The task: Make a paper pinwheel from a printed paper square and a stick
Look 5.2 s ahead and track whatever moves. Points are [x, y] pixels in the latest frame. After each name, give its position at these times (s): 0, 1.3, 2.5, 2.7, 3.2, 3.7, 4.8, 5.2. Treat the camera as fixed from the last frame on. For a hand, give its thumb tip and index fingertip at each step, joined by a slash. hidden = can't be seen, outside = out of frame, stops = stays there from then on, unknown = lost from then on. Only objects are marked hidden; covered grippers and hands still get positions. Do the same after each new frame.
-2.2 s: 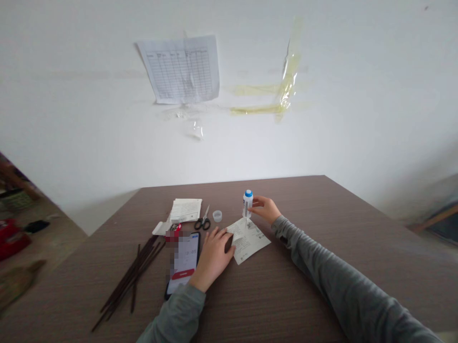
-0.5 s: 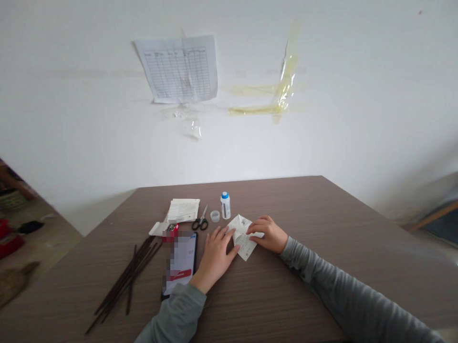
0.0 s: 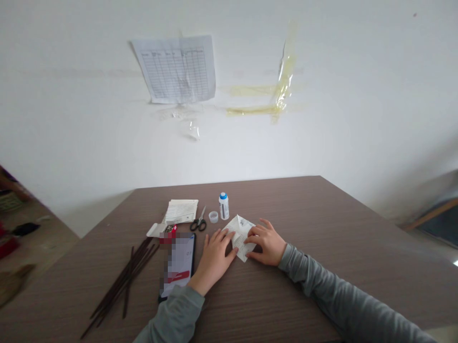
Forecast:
right hand: [245, 256]/[241, 247] [250, 244]/[244, 247] [248, 238]/[245, 241] [248, 237]/[245, 241] [248, 237]/[244, 243] [249, 241]/[241, 240] stops

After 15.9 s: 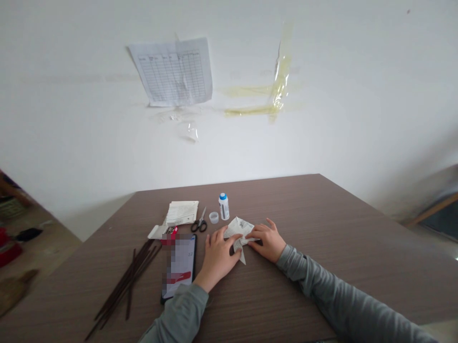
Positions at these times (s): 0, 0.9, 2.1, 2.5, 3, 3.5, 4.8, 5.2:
left hand: [235, 251]/[240, 238] [234, 250]/[240, 240] [234, 250]/[238, 236] [235, 250]/[240, 238] [234, 250]/[239, 236] [234, 250]/[236, 235] [234, 250]/[235, 232] [230, 246]/[230, 230]

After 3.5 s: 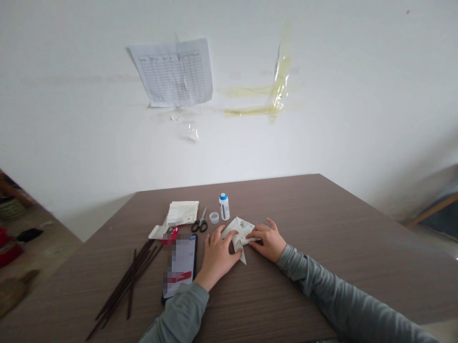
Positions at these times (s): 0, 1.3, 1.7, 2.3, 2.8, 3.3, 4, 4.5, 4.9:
left hand: [235, 250]/[237, 234] [235, 250]/[236, 232] [230, 246]/[230, 230] [228, 248]/[232, 229] [229, 243]/[234, 228] [232, 247]/[239, 238] stops
right hand: [249, 242]/[243, 241] [249, 242]/[243, 240] [250, 238]/[243, 237] [256, 236]/[242, 230] [254, 244]/[245, 239] [254, 244]/[240, 237] [254, 245]/[240, 233] [254, 245]/[241, 235] [253, 243]/[243, 239]

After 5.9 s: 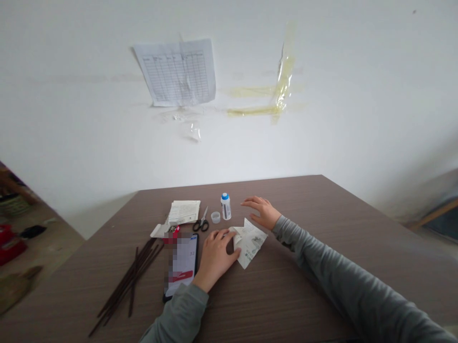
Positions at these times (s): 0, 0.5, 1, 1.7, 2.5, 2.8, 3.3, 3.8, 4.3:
white glue bottle with blue top: [226, 207] [226, 207] [233, 204] [257, 208] [264, 209] [270, 207] [258, 217] [254, 220] [253, 222]
right hand: [251, 214]/[238, 205] [233, 216]/[218, 209] [242, 213]/[226, 207] [263, 217]/[250, 211] [268, 212]/[260, 200] [260, 211]/[260, 209] [249, 225]/[250, 224] [247, 229]/[250, 229] [246, 231]/[255, 234]

